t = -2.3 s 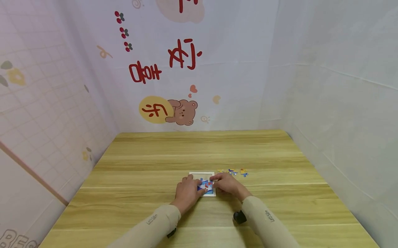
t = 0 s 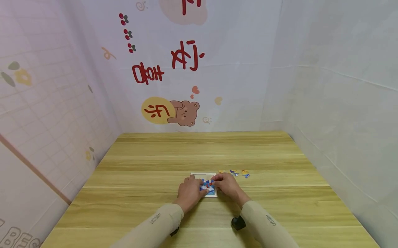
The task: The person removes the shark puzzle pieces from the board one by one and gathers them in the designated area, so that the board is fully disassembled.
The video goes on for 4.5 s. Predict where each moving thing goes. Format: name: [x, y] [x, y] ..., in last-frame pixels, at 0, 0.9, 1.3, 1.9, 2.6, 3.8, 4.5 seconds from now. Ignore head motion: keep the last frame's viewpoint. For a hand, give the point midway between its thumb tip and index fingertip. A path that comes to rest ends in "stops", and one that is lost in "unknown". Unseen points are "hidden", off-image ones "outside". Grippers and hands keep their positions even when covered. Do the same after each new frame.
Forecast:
blue and red puzzle piece: [210, 184] [210, 183] [213, 179] [224, 182] stops
left hand: [206, 190] [206, 189] [207, 190] [206, 191] [206, 190] [198, 188] [197, 189]
right hand: [212, 184] [212, 184] [217, 178] [226, 183] [225, 186] [223, 183] [206, 183]

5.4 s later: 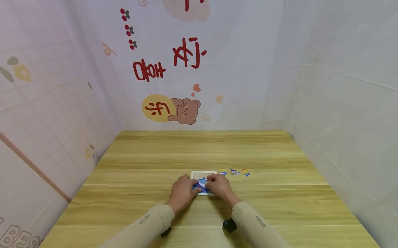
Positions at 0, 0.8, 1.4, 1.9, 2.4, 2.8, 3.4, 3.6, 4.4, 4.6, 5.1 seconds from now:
light blue and white puzzle piece: [203, 182] [203, 181] [203, 180] [206, 177] [219, 175] [227, 175] [237, 181] stops
left hand: [199, 188] [199, 189] [200, 189] [200, 189] [200, 189] [200, 189] [200, 189] [200, 189] [199, 189] [199, 189] [192, 192]
right hand: [205, 184] [205, 183] [204, 182] [207, 178] [219, 175] [229, 176] [240, 183] [239, 182] [236, 180] [229, 178] [204, 180]

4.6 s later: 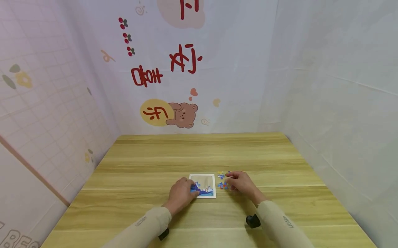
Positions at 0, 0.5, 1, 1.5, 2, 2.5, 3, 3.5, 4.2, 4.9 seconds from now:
blue puzzle piece with white stripe: [197, 184] [197, 184] [195, 184] [195, 184] [195, 184] [195, 182] [195, 182] [206, 181] [230, 178] [246, 181]
right hand: [226, 180] [201, 183] [198, 186] [197, 187] [197, 185] [195, 183] [196, 182] [207, 181] [231, 179] [249, 183]

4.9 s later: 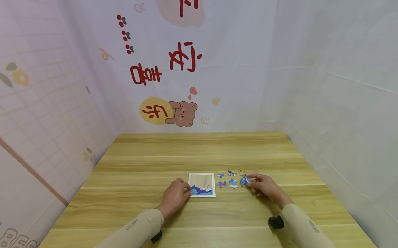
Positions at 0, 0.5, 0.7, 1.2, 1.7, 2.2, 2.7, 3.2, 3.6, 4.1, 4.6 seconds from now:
left hand: [190, 195] [190, 195] [191, 195] [191, 195] [190, 194] [196, 191] [200, 194] stops
right hand: [249, 182] [248, 183] [249, 183] [249, 183] [248, 184] [237, 180] [209, 190] stops

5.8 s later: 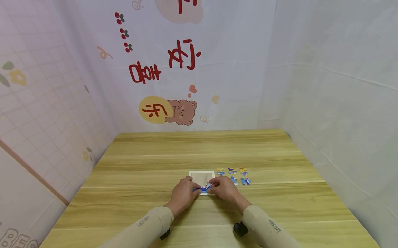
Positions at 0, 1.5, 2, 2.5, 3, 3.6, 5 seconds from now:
white and blue corner puzzle piece: [208, 187] [208, 187] [220, 182] [223, 192] stops
left hand: [200, 192] [201, 193] [200, 193] [200, 193] [201, 194] [195, 192] [190, 191]
right hand: [208, 190] [208, 190] [222, 184] [225, 195] [226, 198] [219, 191] [201, 190]

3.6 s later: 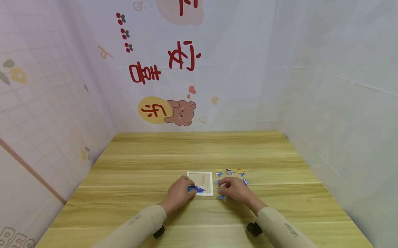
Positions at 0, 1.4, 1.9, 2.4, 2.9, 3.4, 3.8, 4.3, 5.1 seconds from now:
dark blue puzzle piece: [200, 190] [198, 188] [198, 188] [199, 187] [207, 185] [226, 186] [234, 190] [234, 193] [234, 194]
right hand: [218, 190] [200, 190] [200, 189] [201, 188] [209, 187] [229, 188] [236, 192] stops

